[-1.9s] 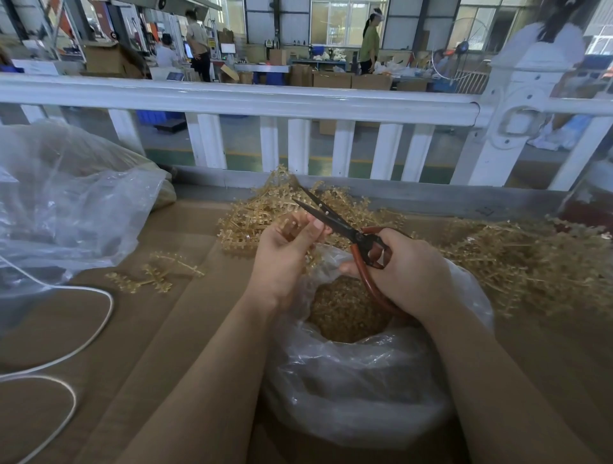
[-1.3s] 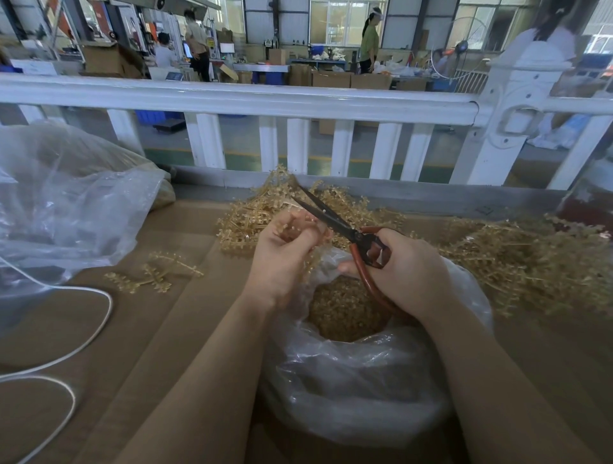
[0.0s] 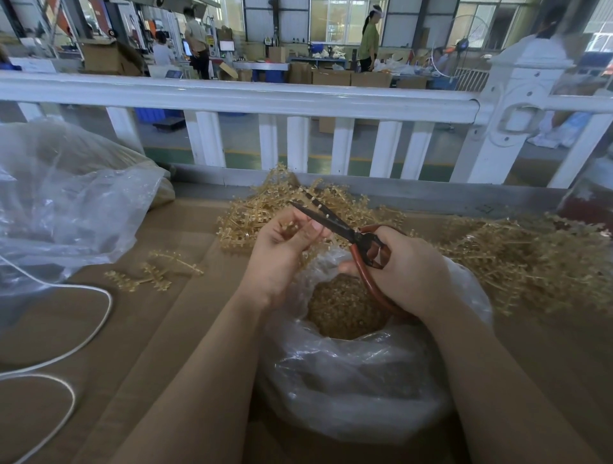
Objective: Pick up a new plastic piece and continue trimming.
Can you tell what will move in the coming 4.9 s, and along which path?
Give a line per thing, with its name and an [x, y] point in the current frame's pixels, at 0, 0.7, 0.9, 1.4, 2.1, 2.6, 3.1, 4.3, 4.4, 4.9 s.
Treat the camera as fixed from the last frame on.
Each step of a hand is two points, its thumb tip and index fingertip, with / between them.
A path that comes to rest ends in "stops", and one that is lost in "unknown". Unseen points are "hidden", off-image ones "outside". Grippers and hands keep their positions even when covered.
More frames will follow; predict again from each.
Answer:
gold plastic sprig: [310, 227] [311, 229] [313, 232] [316, 237] [317, 241] [318, 242] [323, 245] [323, 253] stops
left hand: [318, 230]/[320, 225] [312, 221]/[314, 222] [316, 225]/[317, 229] [322, 230]/[325, 228] [318, 230]/[322, 230] [322, 236]/[320, 224] [311, 226]/[318, 228] [314, 228]/[329, 236] stops
right hand: [335, 263]/[362, 250] [339, 263]/[362, 253] [337, 261]/[363, 250] [338, 260]/[360, 245] [337, 262]/[361, 247] [336, 262]/[365, 254] [339, 265]/[370, 259] stops

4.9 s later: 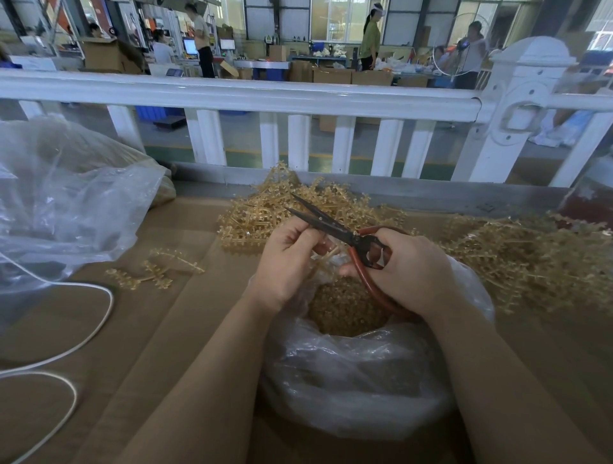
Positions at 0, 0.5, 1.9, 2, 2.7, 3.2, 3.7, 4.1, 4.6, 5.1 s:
red-handled scissors: [357, 242] [363, 232] [371, 213] [363, 218] [364, 217] [363, 219] [357, 239] stops
gold plastic sprig: [324, 253] [320, 251] [311, 224] [311, 224] [327, 227] [316, 222] [298, 220] stops
left hand: [316, 229]/[329, 238] [315, 227]/[324, 240] [314, 221]/[328, 232] [315, 223]/[327, 235] [338, 244]/[338, 243] [323, 233]/[324, 231] [306, 229]/[313, 225] [308, 233]/[312, 223] [312, 226]/[314, 225] [317, 230]/[319, 224]
right hand: [339, 265]/[370, 259] [342, 255]/[361, 253] [345, 233]/[359, 233] [341, 240]/[354, 238] [346, 236]/[355, 244] [338, 239]/[357, 243] [336, 261]/[358, 241] [336, 263]/[359, 243] [337, 260]/[365, 251] [337, 261]/[368, 249]

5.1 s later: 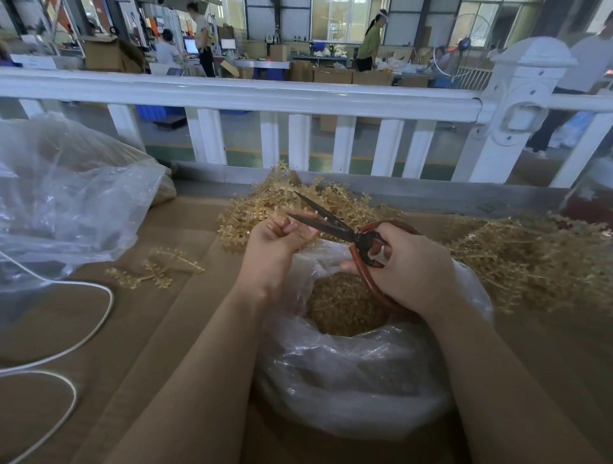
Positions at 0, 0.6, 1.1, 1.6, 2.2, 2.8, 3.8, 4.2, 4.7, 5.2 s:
gold plastic sprig: [300, 221] [301, 226] [309, 232] [309, 233] [311, 235] [312, 237] [323, 227] [321, 224] [321, 224] [315, 220]
left hand: [317, 230]/[320, 223] [316, 231]/[319, 228] [320, 238]/[324, 232] [317, 229]/[324, 232] [318, 237]/[319, 235] [318, 234]/[319, 238] [321, 231]/[322, 233] [319, 228]/[324, 228] [317, 226]/[319, 226] [311, 218]/[312, 222]
right hand: [337, 261]/[368, 249] [339, 265]/[373, 261] [341, 260]/[373, 257] [341, 263]/[370, 255] [342, 262]/[368, 249] [344, 257]/[376, 258] [345, 255]/[373, 248] [341, 255]/[368, 246] [348, 254]/[370, 248] [349, 254]/[372, 250]

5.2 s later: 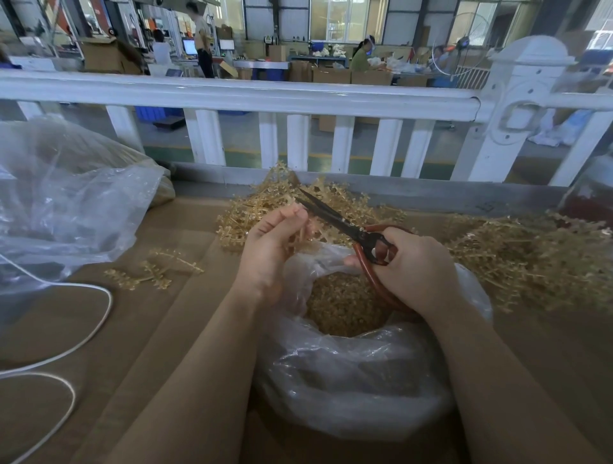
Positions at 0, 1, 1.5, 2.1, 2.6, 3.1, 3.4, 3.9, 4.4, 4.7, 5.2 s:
red-handled scissors: [363, 238] [357, 238] [357, 239] [361, 238] [361, 238] [361, 227] [376, 209] [390, 202] [369, 219] [353, 239] [354, 240]
gold plastic sprig: [313, 221] [324, 240] [324, 243] [324, 242] [325, 243] [326, 237] [333, 229] [339, 212] [323, 211] [313, 214] [311, 217]
left hand: [309, 219]/[310, 223] [324, 233]/[327, 233] [326, 234]/[325, 231] [315, 226]/[320, 230] [319, 226]/[323, 229] [314, 222]/[324, 228] [333, 225]/[342, 232] [339, 234]/[350, 242] [318, 232]/[322, 216] [312, 229]/[308, 220] [315, 229]/[306, 223]
right hand: [347, 254]/[370, 251] [338, 255]/[367, 247] [339, 256]/[368, 251] [340, 260]/[368, 250] [338, 256]/[363, 245] [338, 251]/[349, 250] [351, 231]/[357, 245] [361, 219]/[365, 236] [341, 239]/[358, 231] [331, 260]/[352, 243] [332, 257]/[357, 241]

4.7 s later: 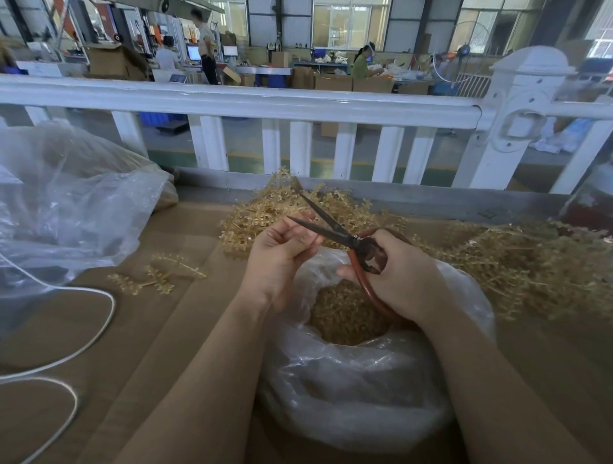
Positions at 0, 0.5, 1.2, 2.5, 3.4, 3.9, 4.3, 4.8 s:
left hand: [315, 235]/[311, 225] [318, 235]/[310, 229] [321, 237]/[316, 231] [321, 244]/[318, 243] [309, 228]/[311, 229] [314, 234]/[320, 240] [315, 233]/[321, 238] [310, 225]/[313, 229]
right hand: [334, 266]/[355, 249] [335, 263]/[359, 247] [336, 259]/[363, 250] [339, 263]/[368, 259] [342, 267]/[364, 255] [343, 267]/[370, 257] [343, 269]/[372, 261] [344, 267]/[385, 268]

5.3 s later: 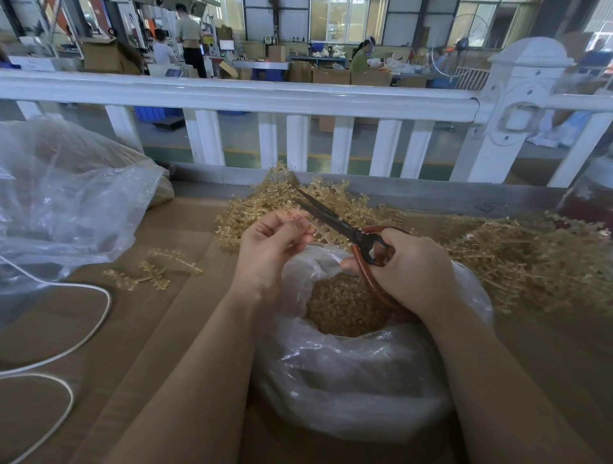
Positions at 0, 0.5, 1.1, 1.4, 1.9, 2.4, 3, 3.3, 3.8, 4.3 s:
red-handled scissors: [361, 238] [356, 241] [356, 241] [356, 241] [355, 244] [354, 242] [354, 241] [354, 240] [362, 223] [384, 208]
gold plastic sprig: [310, 224] [318, 234] [321, 237] [320, 237] [317, 239] [318, 241] [323, 244] [324, 243] [326, 238] [341, 234]
left hand: [306, 225]/[307, 227] [314, 238]/[317, 232] [320, 234]/[318, 237] [318, 235]/[319, 236] [299, 223]/[305, 218] [302, 227]/[308, 220] [313, 231]/[325, 225] [310, 227]/[319, 222] [304, 218]/[308, 220] [335, 258]/[321, 247]
right hand: [341, 260]/[368, 251] [338, 257]/[370, 249] [339, 258]/[371, 256] [339, 259]/[368, 260] [336, 263]/[371, 265] [336, 265]/[369, 263] [337, 263]/[364, 260] [336, 259]/[363, 257] [341, 245]/[354, 250] [358, 229]/[363, 234]

